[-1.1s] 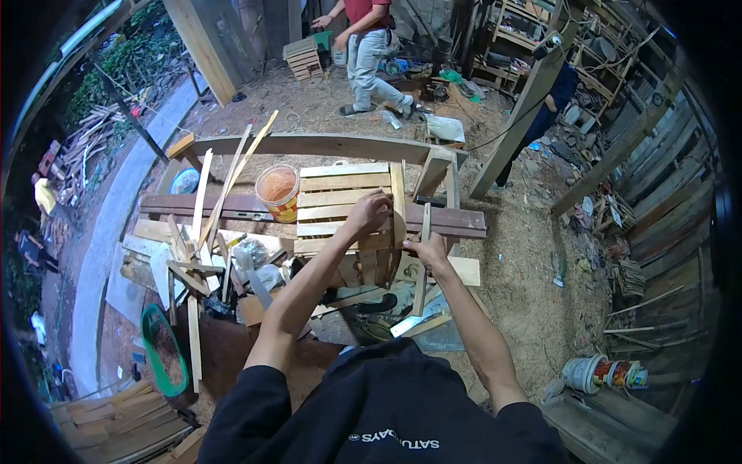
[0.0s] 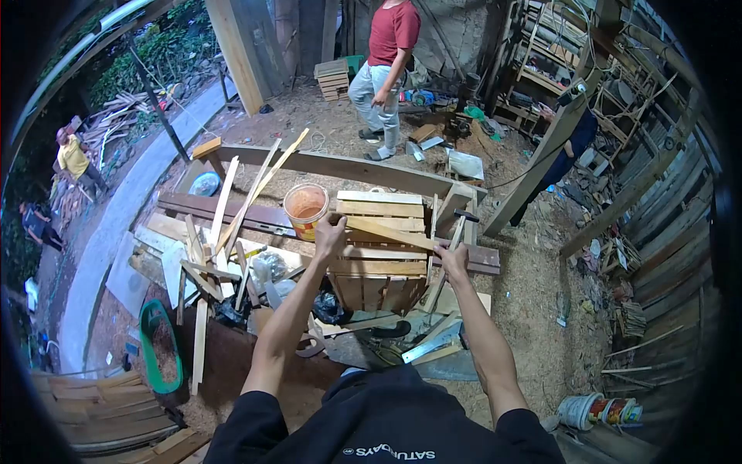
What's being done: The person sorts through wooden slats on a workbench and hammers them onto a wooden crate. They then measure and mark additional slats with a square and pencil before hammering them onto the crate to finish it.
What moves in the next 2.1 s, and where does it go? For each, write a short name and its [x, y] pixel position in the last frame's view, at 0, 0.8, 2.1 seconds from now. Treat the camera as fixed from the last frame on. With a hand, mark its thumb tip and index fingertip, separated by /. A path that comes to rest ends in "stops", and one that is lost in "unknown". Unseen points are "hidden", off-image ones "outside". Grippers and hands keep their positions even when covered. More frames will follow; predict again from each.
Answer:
pale wooden slat: [390, 233] [472, 291] [440, 356]
hammer with wooden handle: [449, 260] [506, 317] hidden
left hand: [344, 217]/[342, 216] [447, 286]/[448, 281] [392, 401]/[389, 400]
right hand: [436, 248]/[445, 247] [501, 302]/[505, 301] [457, 371]/[457, 362]

